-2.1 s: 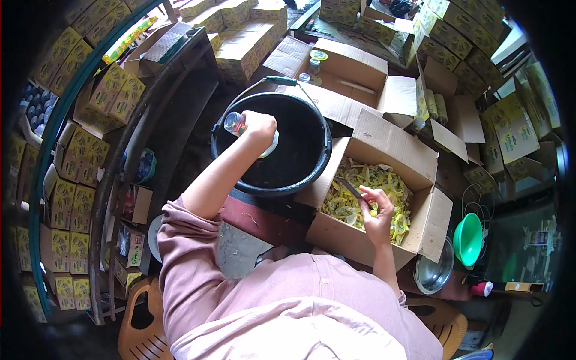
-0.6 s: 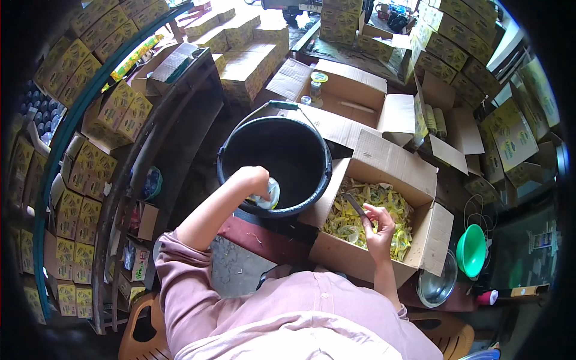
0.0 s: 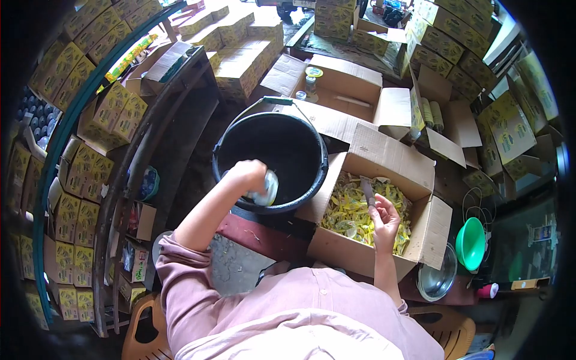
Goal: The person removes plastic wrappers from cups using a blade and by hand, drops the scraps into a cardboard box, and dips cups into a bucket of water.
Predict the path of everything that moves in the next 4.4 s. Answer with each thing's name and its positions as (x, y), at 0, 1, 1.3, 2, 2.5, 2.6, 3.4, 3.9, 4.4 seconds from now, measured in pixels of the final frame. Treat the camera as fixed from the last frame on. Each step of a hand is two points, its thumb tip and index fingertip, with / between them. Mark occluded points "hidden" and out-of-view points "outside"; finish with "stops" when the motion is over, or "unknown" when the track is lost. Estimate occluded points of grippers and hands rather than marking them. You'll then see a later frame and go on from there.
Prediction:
clear plastic cup with yellow rim: (262, 187) (257, 157) (257, 187) (388, 243) (410, 239) (416, 233) (420, 234) (415, 238) (415, 233)
flat metal blade: (368, 192) (350, 187) (373, 207) (426, 238) (435, 235) (439, 231) (447, 223) (435, 228) (436, 223)
yellow printed plastic lid film: (271, 188) (262, 136) (263, 186) (393, 232) (415, 231) (420, 226) (431, 228) (425, 232) (425, 227)
left hand: (262, 199)/(255, 182) (263, 142)/(256, 135) (256, 201)/(246, 170) (394, 253)/(388, 227) (410, 248)/(410, 222) (415, 244)/(415, 217) (423, 252)/(425, 223) (418, 259)/(424, 229) (416, 255)/(419, 215)
right hand: (370, 207)/(375, 196) (351, 202)/(353, 188) (372, 222)/(374, 207) (436, 243)/(439, 242) (444, 243)/(444, 238) (446, 241)/(448, 233) (443, 230)/(456, 216) (436, 232)/(447, 218) (442, 225)/(448, 212)

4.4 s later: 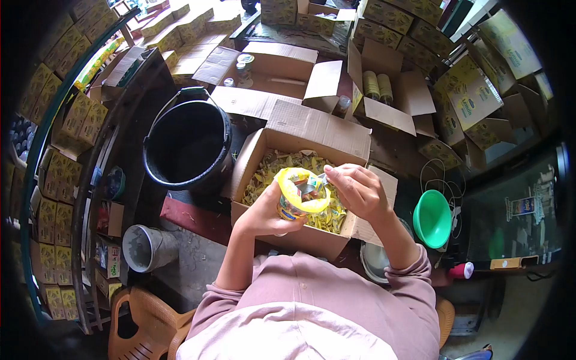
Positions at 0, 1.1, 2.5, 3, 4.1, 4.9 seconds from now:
clear plastic cup with yellow rim: (300, 196) (306, 193) (319, 183) (323, 187) (321, 208) (329, 201)
flat metal blade: (315, 183) (333, 160) (347, 167) (349, 167) (352, 168) (355, 168)
yellow printed plastic lid film: (306, 188) (316, 176) (324, 178) (328, 182) (334, 193) (335, 193)
left hand: (304, 222)/(304, 177) (297, 216)/(324, 202) (327, 203)/(319, 167) (330, 210)/(333, 181) (312, 222)/(334, 213) (337, 223)/(341, 189)
right hand: (332, 185)/(327, 167) (332, 175)/(330, 156) (344, 180)/(344, 158) (344, 182)/(344, 161) (340, 189)/(342, 168) (345, 186)/(347, 165)

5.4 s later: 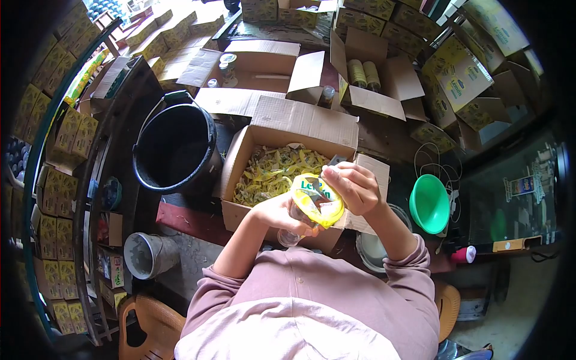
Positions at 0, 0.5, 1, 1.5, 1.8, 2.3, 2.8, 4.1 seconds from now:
clear plastic cup with yellow rim: (309, 209) (304, 214) (302, 210) (305, 204) (281, 204) (277, 164) (276, 174) (286, 174)
flat metal blade: (334, 164) (330, 166) (325, 159) (325, 147) (331, 144) (328, 157) (314, 171) (317, 166)
yellow printed plastic lid film: (317, 196) (315, 195) (306, 184) (307, 162) (323, 139) hidden hidden hidden
left hand: (308, 236)/(323, 219) (293, 226)/(325, 224) (274, 202)/(316, 221) (276, 196)/(314, 219) (253, 208)/(300, 211) (284, 187)/(267, 149) (292, 192)/(264, 156) (297, 193)/(277, 159)
right hand: (325, 187)/(325, 167) (317, 194)/(322, 175) (318, 184)/(319, 169) (315, 171)/(312, 164) (337, 149)/(328, 132) (336, 173)/(334, 162) (312, 183)/(317, 175) (314, 178)/(319, 170)

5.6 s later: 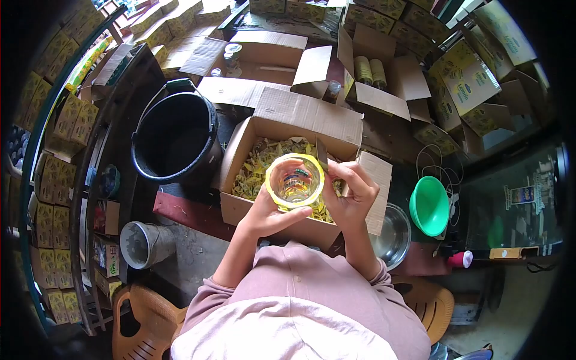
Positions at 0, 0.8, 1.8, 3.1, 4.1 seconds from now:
clear plastic cup with yellow rim: (295, 183) (291, 175) (295, 182) (298, 191) (304, 193)
flat metal blade: (322, 157) (326, 174) (328, 166) (335, 181) (338, 172)
left hand: (310, 209)/(299, 163) (306, 196)/(288, 156) (312, 205)/(292, 160) (310, 214)/(296, 164) (313, 217)/(298, 165)
right hand: (323, 173)/(326, 161) (319, 187)/(326, 179) (326, 178)/(330, 170) (333, 195)/(338, 190) (332, 190)/(337, 184)

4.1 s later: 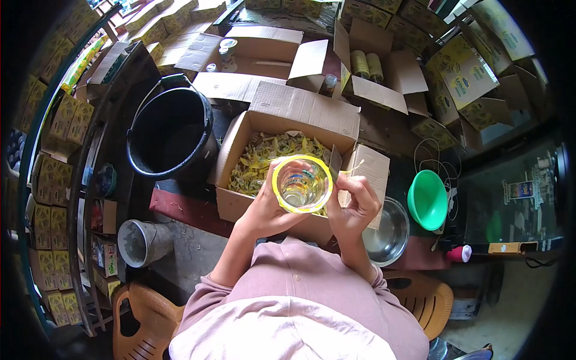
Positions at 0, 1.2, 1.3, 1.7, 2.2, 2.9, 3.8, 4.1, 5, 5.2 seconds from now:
clear plastic cup with yellow rim: (301, 185) (296, 178) (294, 177) (293, 181) (293, 174) (294, 177) (298, 178) (300, 180) (297, 191) (294, 192)
flat metal blade: (335, 164) (339, 161) (338, 164) (331, 175) (331, 176) (332, 177) (337, 174) (338, 167) (325, 163) (321, 166)
left hand: (310, 210)/(294, 157) (306, 204)/(302, 158) (306, 202)/(299, 153) (309, 207)/(293, 158) (305, 197)/(288, 150) (308, 199)/(284, 153) (313, 199)/(289, 155) (312, 199)/(291, 159) (301, 218)/(302, 174) (308, 217)/(304, 172)

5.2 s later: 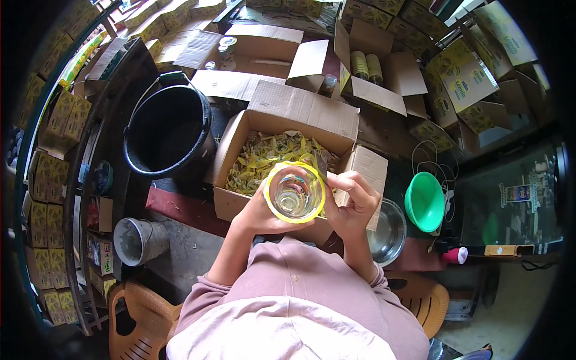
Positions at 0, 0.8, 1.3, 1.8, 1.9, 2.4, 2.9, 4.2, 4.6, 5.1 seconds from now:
clear plastic cup with yellow rim: (294, 193) (285, 175) (289, 174) (292, 179) (293, 180) (296, 184) (300, 188) (293, 177) stops
flat metal blade: (322, 168) (313, 169) (327, 175) (327, 175) (328, 176) (333, 169) (335, 179) (336, 168) (325, 172) (328, 169)
left hand: (308, 218)/(305, 174) (288, 197)/(259, 147) (296, 200)/(284, 153) (295, 202)/(288, 158) (294, 203)/(288, 160) (299, 210)/(295, 161) (299, 211)/(300, 167) (308, 207)/(291, 157) (309, 200)/(284, 155) (307, 202)/(283, 157)
right hand: (322, 184)/(326, 176) (324, 184)/(323, 177) (320, 188)/(327, 185) (322, 186)/(327, 182) (322, 185)/(328, 181) (328, 181)/(333, 178) (330, 185)/(332, 182) (332, 183)/(338, 176) (318, 188)/(327, 184) (320, 184)/(328, 182)

